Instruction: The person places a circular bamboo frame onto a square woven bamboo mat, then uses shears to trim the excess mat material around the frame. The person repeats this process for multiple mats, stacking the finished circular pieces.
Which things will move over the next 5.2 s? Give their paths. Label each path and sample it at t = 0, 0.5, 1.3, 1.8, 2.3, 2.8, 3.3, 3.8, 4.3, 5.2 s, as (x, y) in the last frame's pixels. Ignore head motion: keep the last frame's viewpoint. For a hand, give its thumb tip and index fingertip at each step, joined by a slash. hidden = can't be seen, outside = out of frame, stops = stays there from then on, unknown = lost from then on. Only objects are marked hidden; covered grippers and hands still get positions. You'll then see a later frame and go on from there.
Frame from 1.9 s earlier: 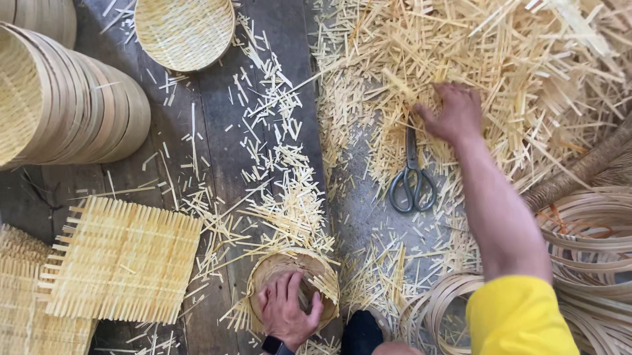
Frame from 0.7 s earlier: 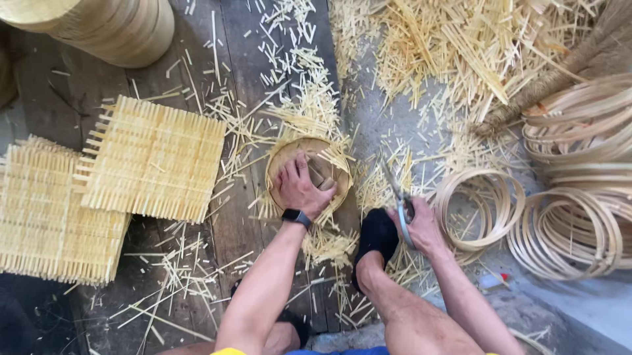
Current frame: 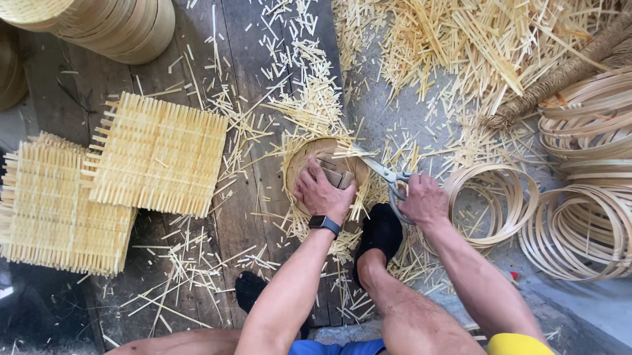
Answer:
large metal shears: (389, 176) (391, 164) (376, 159) (367, 154) (362, 153) (369, 158) (372, 156) (362, 156) (361, 156) (370, 161)
round wooden mold with handle: (326, 176) (328, 172) (313, 173) (318, 179) (318, 181) (311, 176) (315, 178) (320, 188) (317, 183) (316, 189)
round woven bamboo tray: (326, 177) (328, 173) (313, 174) (318, 180) (318, 182) (311, 177) (315, 179) (320, 188) (317, 184) (316, 189)
left hand: (353, 181)/(309, 153) (349, 189)/(322, 148) (334, 193)/(310, 147) (326, 203)/(327, 155) (314, 208)/(335, 165) (331, 183)/(314, 160) (334, 199)/(334, 169) (327, 210)/(342, 188) (332, 198)/(308, 155) (308, 212)/(341, 179)
right hand: (398, 186)/(414, 181) (398, 171)/(414, 166) (389, 167)/(403, 158) (383, 164)/(397, 155) (382, 161)/(392, 154) (375, 171)/(391, 159) (382, 163)/(398, 155) (380, 169)/(395, 155) (379, 162)/(391, 156) (387, 164)/(396, 161)

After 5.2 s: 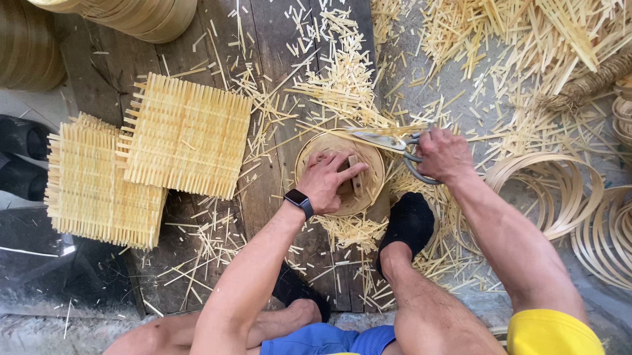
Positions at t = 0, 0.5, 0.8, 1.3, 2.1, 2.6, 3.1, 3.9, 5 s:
large metal shears: (401, 145) (405, 141) (474, 108) stops
round wooden mold with handle: (341, 173) (343, 177) (344, 178) (357, 184) (350, 181) (346, 166) (362, 170) (423, 184) (326, 153)
round woven bamboo tray: (341, 173) (343, 177) (345, 177) (358, 182) (351, 182) (346, 166) (350, 164) (318, 128) hidden
left hand: (331, 197)/(368, 164) (341, 203)/(369, 181) (339, 146)/(333, 131) (365, 142)/(358, 138) (313, 169)/(308, 167) (328, 194)/(332, 191) (350, 186)/(339, 167) (286, 137)/(290, 138) (257, 150)/(236, 127)
right hand: (421, 149)/(431, 144) (418, 151)/(433, 149) (442, 144)/(482, 130) (391, 168)/(394, 170) (391, 181)/(393, 181) (376, 187)/(374, 190) (371, 177)/(373, 158) (454, 189)/(442, 166) (371, 174)/(363, 171)

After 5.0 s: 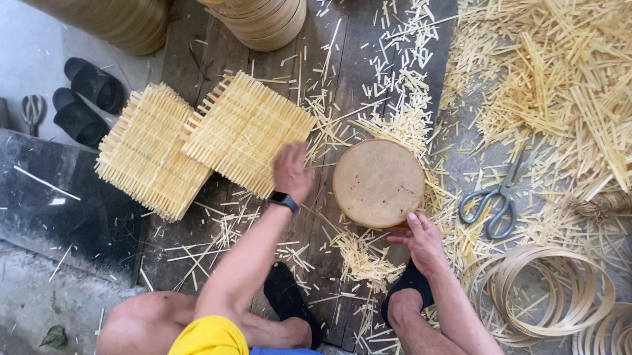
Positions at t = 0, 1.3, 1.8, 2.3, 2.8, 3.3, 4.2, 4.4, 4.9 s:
square woven bamboo mat: (250, 132) (383, 185) (381, 183) (393, 184) (395, 174) stops
bamboo hoop: hidden hidden hidden hidden hidden outside outside outside (589, 250)
left hand: (311, 165)/(304, 141) (344, 193)/(324, 168) (340, 187)/(335, 180) (351, 190)/(343, 180) (320, 159)/(295, 146) (328, 146)/(308, 133) (374, 164)/(366, 151) (461, 209)/(454, 181) (506, 196)/(510, 187)
right hand: (409, 214)/(399, 211) (423, 193)/(426, 190) (422, 190)/(426, 187) (470, 210)/(481, 207) (611, 266)/(623, 262) outside outside outside outside

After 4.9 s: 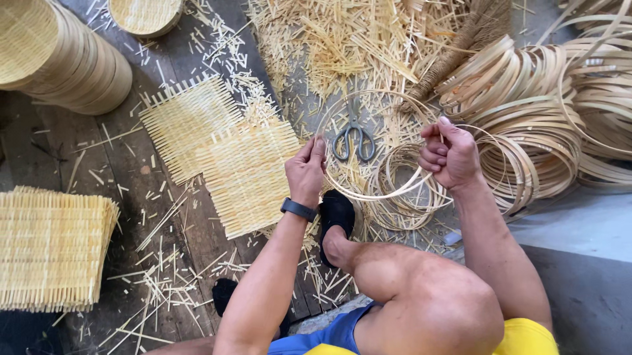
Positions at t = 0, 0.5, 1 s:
bamboo hoop: (380, 145) (309, 142) (289, 191)
thin bamboo hoop: (464, 166) (427, 143) (393, 166)
left hand: (321, 142)/(323, 136) (247, 157)/(258, 152) (230, 154)/(230, 177)
right hand: (445, 117)/(427, 133) (420, 149)/(424, 142) (311, 131)/(324, 155)

